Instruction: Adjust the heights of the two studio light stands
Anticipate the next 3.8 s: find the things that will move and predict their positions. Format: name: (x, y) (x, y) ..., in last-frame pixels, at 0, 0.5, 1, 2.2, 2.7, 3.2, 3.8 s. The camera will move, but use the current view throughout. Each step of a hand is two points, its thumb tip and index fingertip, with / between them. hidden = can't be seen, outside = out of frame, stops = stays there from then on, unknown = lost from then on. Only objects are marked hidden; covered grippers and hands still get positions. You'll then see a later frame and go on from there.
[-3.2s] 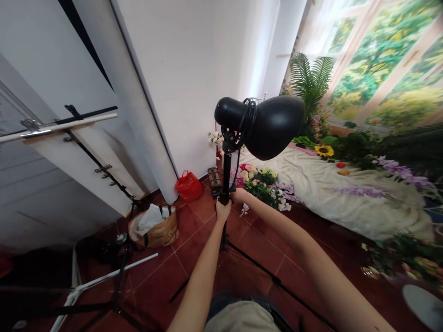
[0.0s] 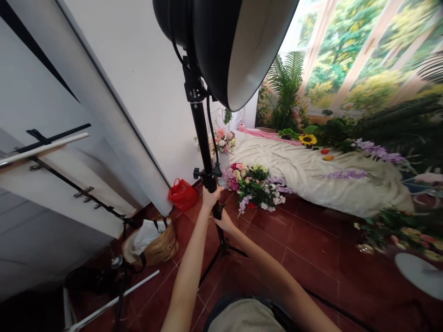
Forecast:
left hand: (223, 187)/(218, 193) (220, 178)/(217, 183) (220, 179)/(217, 185) (221, 181)/(218, 187) (222, 181)/(218, 187) (223, 203)/(221, 207) (222, 205)/(222, 209)
right hand: (211, 218)/(214, 208) (217, 213)/(218, 202) (224, 202)/(220, 205) (226, 205)/(221, 209) (220, 203)/(224, 211) (220, 202)/(221, 200) (222, 201)/(219, 207)

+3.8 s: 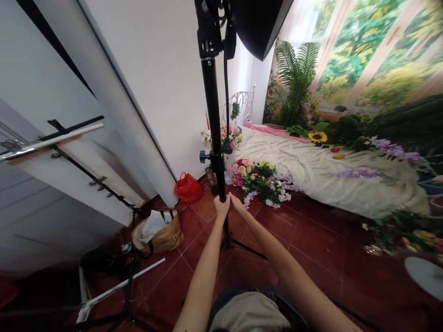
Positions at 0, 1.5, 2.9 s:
left hand: (229, 195)/(229, 200) (231, 195)/(230, 199) outside
right hand: (229, 192)/(225, 198) (240, 207)/(239, 213) unknown

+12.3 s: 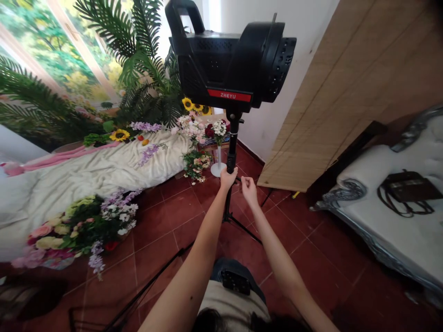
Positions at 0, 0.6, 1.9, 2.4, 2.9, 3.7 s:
black light stand with ZHEYU LED light: (231, 157) (232, 156) (231, 159) (220, 200) (220, 200) hidden
left hand: (237, 168)/(235, 171) (237, 168)/(235, 169) (179, 273)/(178, 279) outside outside outside
right hand: (243, 177)/(242, 179) (239, 178)/(241, 180) (240, 180)/(238, 190) unknown

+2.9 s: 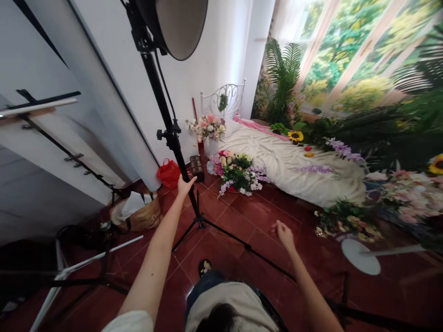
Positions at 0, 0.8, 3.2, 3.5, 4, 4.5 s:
black light stand with dome lamp: (172, 138) (174, 141) (175, 143) (171, 142) (171, 144) (172, 148)

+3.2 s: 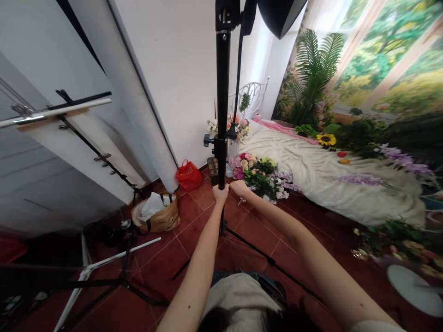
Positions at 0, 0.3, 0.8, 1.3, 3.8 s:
black light stand with dome lamp: (221, 148) (221, 147) (222, 150) (222, 155) (223, 170)
right hand: (233, 189)/(231, 189) (219, 176)/(221, 160) (214, 161)/(216, 162) (215, 166)/(216, 165) unknown

